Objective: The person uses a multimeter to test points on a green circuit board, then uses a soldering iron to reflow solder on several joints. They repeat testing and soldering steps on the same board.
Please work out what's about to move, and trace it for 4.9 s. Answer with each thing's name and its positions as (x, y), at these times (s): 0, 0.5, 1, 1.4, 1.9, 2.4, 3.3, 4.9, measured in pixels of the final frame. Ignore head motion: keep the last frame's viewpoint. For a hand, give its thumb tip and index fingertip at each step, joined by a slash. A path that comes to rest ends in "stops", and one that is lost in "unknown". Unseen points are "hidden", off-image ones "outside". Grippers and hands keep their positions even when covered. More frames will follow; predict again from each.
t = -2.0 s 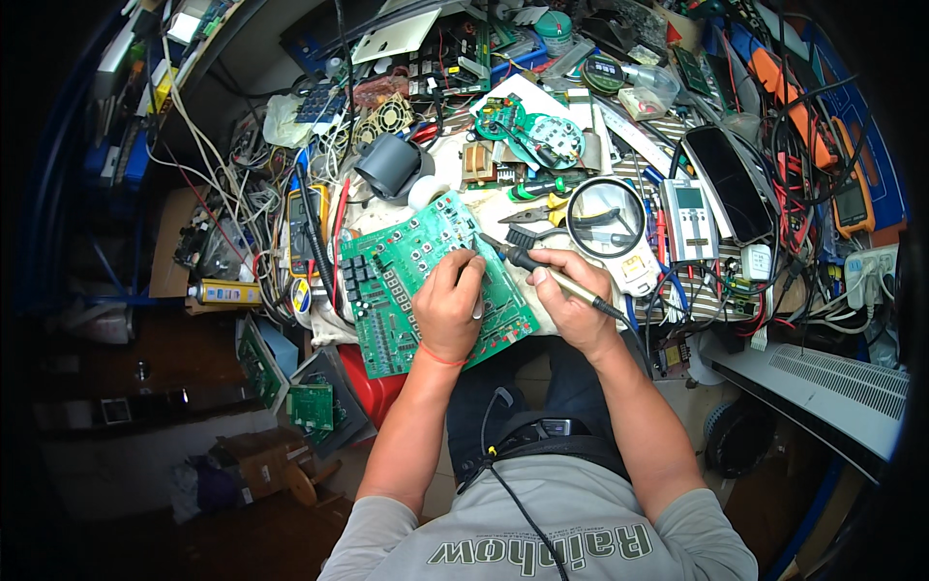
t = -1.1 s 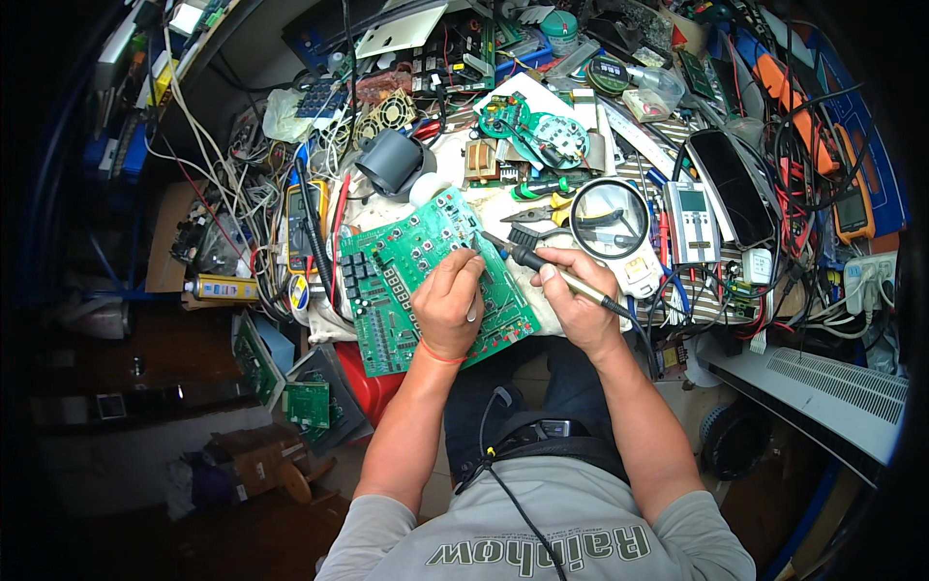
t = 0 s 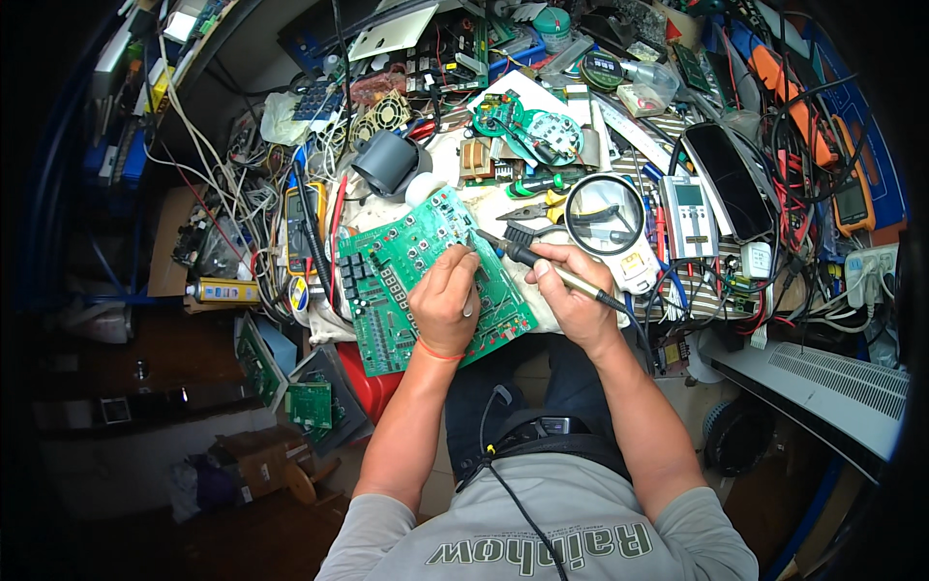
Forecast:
metal tweezers: (469, 279) (477, 274) (469, 278) (463, 279) (422, 254) (423, 233) (422, 218) (425, 213)
left hand: (463, 269)/(474, 255) (467, 263)/(477, 250) (463, 264)/(473, 253) (461, 266)/(470, 253) (449, 244)/(435, 239) (446, 233)/(436, 227) (445, 222)/(437, 215) (448, 220)/(438, 212)

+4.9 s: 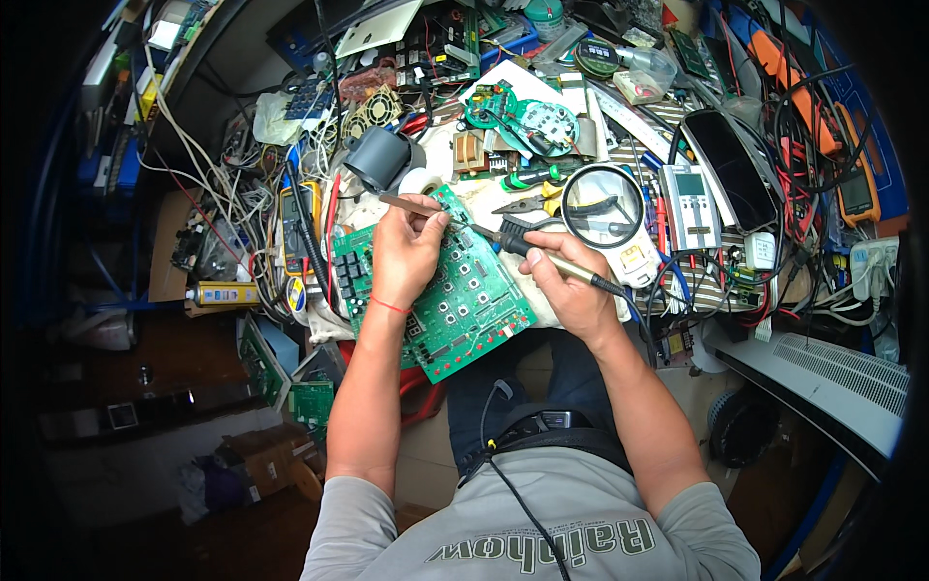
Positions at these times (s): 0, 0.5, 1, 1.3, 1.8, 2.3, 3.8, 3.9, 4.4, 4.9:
soldering iron: hidden (542, 256) (542, 256) (542, 257) (541, 257) (542, 255) (545, 256) (544, 256) (557, 254) (718, 73)
metal tweezers: (420, 209) (427, 225) (446, 268) (454, 271) (453, 273) (468, 277) (462, 282) (461, 282) (399, 307) (370, 359)
left hand: (443, 215)/(433, 207) (445, 228)/(437, 222) (456, 253)/(454, 245) (460, 256)/(462, 249) (463, 257)/(463, 249) (466, 265)/(471, 252) (462, 259)/(465, 253) (460, 258)/(463, 254) (413, 276)/(400, 274) (386, 344)/(370, 344)

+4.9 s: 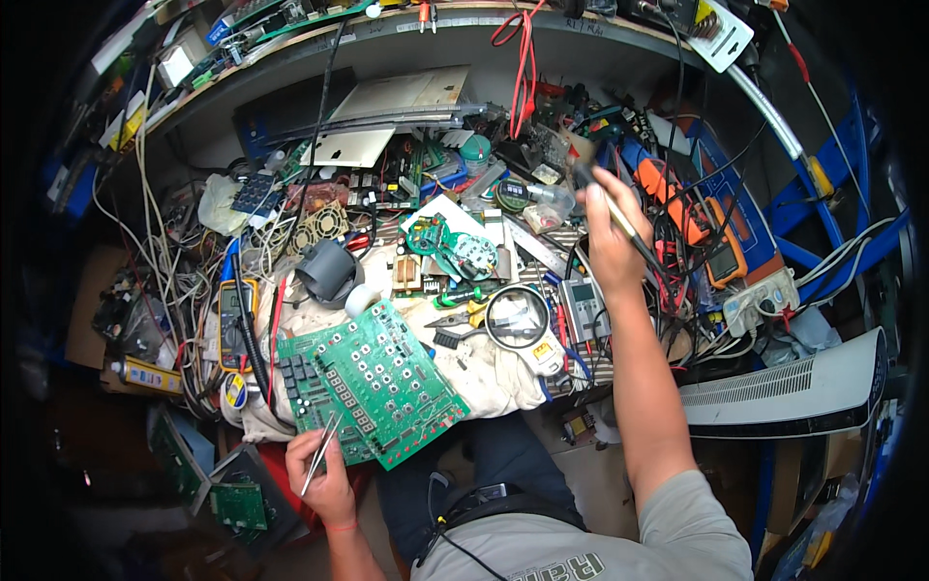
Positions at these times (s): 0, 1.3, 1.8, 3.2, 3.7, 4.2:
metal tweezers: (319, 455) (449, 418) (464, 329) (484, 347) stops
magnifying glass with white handle: (523, 328) (523, 328) (521, 323) (544, 256) stops
left hand: (332, 442)/(317, 441) (452, 431)/(464, 403) (476, 360)/(474, 325) (329, 470)/(325, 461) (399, 502)/(396, 500) (300, 456)/(294, 447)
right hand: (589, 194)/(591, 178) (530, 260)/(539, 231) (523, 351)/(540, 293) (443, 426)/(421, 416) (421, 500)/(420, 492) (482, 469)/(481, 466)

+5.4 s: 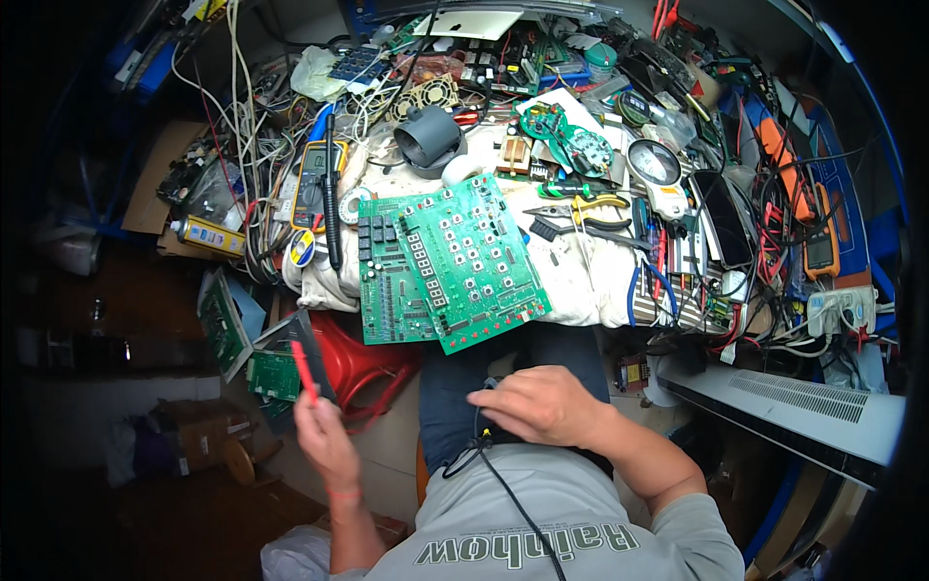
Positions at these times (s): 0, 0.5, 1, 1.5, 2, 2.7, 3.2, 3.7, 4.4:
red multimeter probe: (305, 372) (561, 366) (500, 407) (437, 228) (474, 234) (478, 240) stops
black multimeter probe: (316, 363) (563, 354) (541, 372) (567, 219) (547, 230) stops
left hand: (320, 398)/(316, 383) (517, 428)/(513, 378) (471, 363)/(487, 340) (435, 225)/(438, 204) (486, 231)/(483, 218) (485, 236)/(482, 225) (485, 236)/(484, 226) (488, 236)/(486, 227) (495, 234)/(492, 223)
right hand: (488, 415)/(474, 397) (518, 393)/(528, 353) (519, 417)/(517, 377) (578, 202)/(547, 195) (522, 220)/(519, 208) (522, 222)/(519, 217) stops

